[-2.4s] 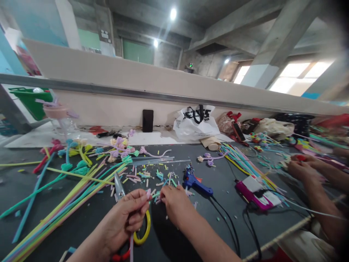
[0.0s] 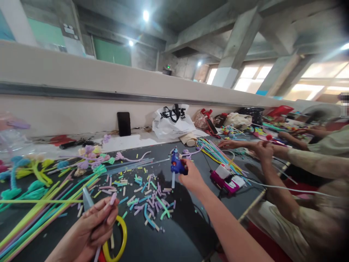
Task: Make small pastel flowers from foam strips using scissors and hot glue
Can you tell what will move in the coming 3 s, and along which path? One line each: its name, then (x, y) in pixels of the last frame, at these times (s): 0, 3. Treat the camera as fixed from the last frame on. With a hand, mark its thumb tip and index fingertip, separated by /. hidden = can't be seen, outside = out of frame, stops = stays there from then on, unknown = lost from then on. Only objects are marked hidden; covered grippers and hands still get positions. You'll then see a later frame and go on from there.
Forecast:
left hand: (114, 206)/(115, 204) (114, 196)/(114, 207)

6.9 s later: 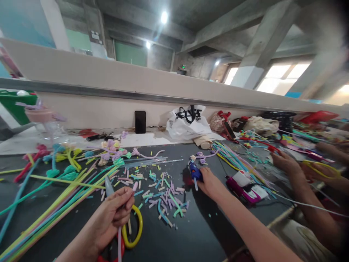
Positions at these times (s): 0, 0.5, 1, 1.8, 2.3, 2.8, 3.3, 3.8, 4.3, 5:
long lilac strip with flower bud: (124, 210) (126, 213) (128, 215) (140, 202) (154, 175) (152, 178) (153, 180) (152, 182) stops
short lilac petal piece: hidden hidden hidden (157, 173) (162, 167) (164, 168) (162, 168) (163, 170) stops
left hand: (133, 192)/(129, 199) (135, 196)/(130, 203) (138, 199)/(133, 206) (148, 186)/(144, 192) (158, 167)/(156, 173) (157, 167)/(154, 173) (158, 168)/(154, 175) (159, 170)/(155, 177) stops
right hand: (196, 180)/(197, 174) (197, 183)/(198, 174) (172, 186)/(172, 187) (159, 177)/(158, 173) (161, 168)/(165, 171) (166, 164)/(167, 166) (164, 166)/(166, 168) (163, 166)/(166, 168) stops

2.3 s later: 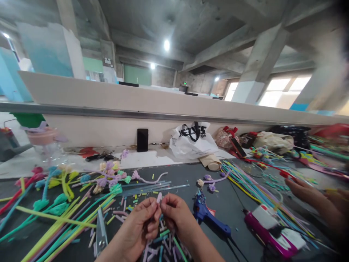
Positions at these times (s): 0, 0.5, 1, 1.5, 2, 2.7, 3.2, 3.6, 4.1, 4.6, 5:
long lilac strip with flower bud: (152, 215) (150, 218) (151, 222) (150, 225) (150, 225) (149, 226) (149, 227) (149, 228) (148, 228) (148, 221) (148, 221)
short lilac petal piece: (162, 202) (164, 204) (163, 204) (163, 207) (163, 208) stops
left hand: (157, 203)/(155, 212) (156, 203)/(153, 209) (158, 205)/(153, 213) (159, 207)/(154, 216) (159, 209)/(155, 216) (159, 209)/(154, 217) (159, 210)/(155, 217) (159, 209)/(155, 217) (159, 210)/(156, 217) (162, 218)/(158, 216) (159, 216)/(158, 219)
right hand: (162, 204)/(166, 207) (168, 199)/(168, 201) (165, 201)/(167, 203) (164, 201)/(167, 203) (163, 202)/(166, 205) (162, 203)/(166, 206) stops

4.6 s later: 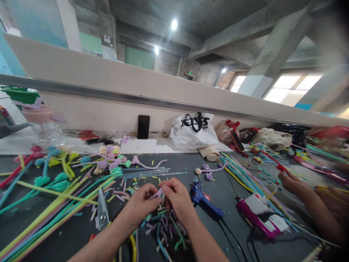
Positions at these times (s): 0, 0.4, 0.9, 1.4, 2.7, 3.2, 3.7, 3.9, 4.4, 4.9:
long lilac strip with flower bud: (149, 201) (148, 200) (150, 201) (151, 202) (153, 207) (150, 201) (147, 201) (148, 201) (149, 201) (150, 204)
short lilac petal piece: (161, 192) (161, 192) (161, 191) (161, 192) (162, 196) (161, 188) (158, 185) (161, 186) (162, 192) (162, 191)
left hand: (162, 199)/(158, 197) (159, 197)/(157, 200) (158, 197)/(157, 204) (158, 197)/(158, 205) (158, 199)/(158, 208) (156, 189)/(154, 196) (156, 188)/(152, 192) (157, 191)/(155, 195) (159, 196)/(157, 199) (158, 196)/(156, 203)
right hand: (163, 186)/(164, 188) (162, 186)/(164, 189) (162, 186)/(164, 189) (162, 186)/(162, 189) (162, 187)/(163, 192) (171, 178)/(167, 182) (167, 181)/(167, 183) (167, 181)/(166, 183) (165, 186)/(163, 188) (164, 186)/(164, 191)

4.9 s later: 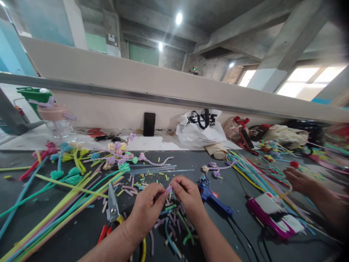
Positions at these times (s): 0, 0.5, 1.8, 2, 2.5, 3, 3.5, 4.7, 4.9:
long lilac strip with flower bud: (158, 199) (158, 200) (156, 206) (156, 208) (155, 209) stops
left hand: (166, 193)/(165, 199) (167, 194)/(165, 199) (165, 187)/(163, 195) (167, 189)/(164, 197) (169, 190)/(163, 192) (168, 190)/(165, 195) (167, 190)/(162, 191) (169, 188)/(164, 193) (168, 187)/(166, 199)
right hand: (172, 183)/(171, 187) (172, 182)/(172, 188) (171, 182)/(168, 179) (171, 184)/(168, 183) (171, 184)/(170, 186) stops

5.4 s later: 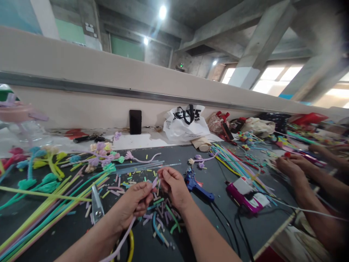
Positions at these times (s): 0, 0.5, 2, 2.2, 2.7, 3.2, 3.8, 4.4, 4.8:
short lilac petal piece: (155, 182) (152, 181) (149, 178) (149, 176) (149, 177) (155, 184) (155, 184) (156, 184) (149, 177)
short lilac petal piece: hidden hidden hidden (159, 205) (155, 186) (158, 182) (159, 181) (159, 180) (151, 175)
left hand: (152, 185)/(153, 193) (151, 184)/(151, 192) (148, 181)/(147, 188) (148, 181)/(148, 188) (148, 180)/(148, 188) (153, 187)/(151, 194) (157, 187)/(152, 187) (153, 181)/(153, 191) (148, 178)/(149, 185)
right hand: (164, 171)/(160, 173) (180, 166)/(181, 164) (164, 215)/(159, 216) (166, 208)/(158, 206) (156, 179)/(158, 182) (155, 185)/(156, 184) (156, 184)/(157, 186) (156, 184)/(157, 186) (160, 183)/(159, 175)

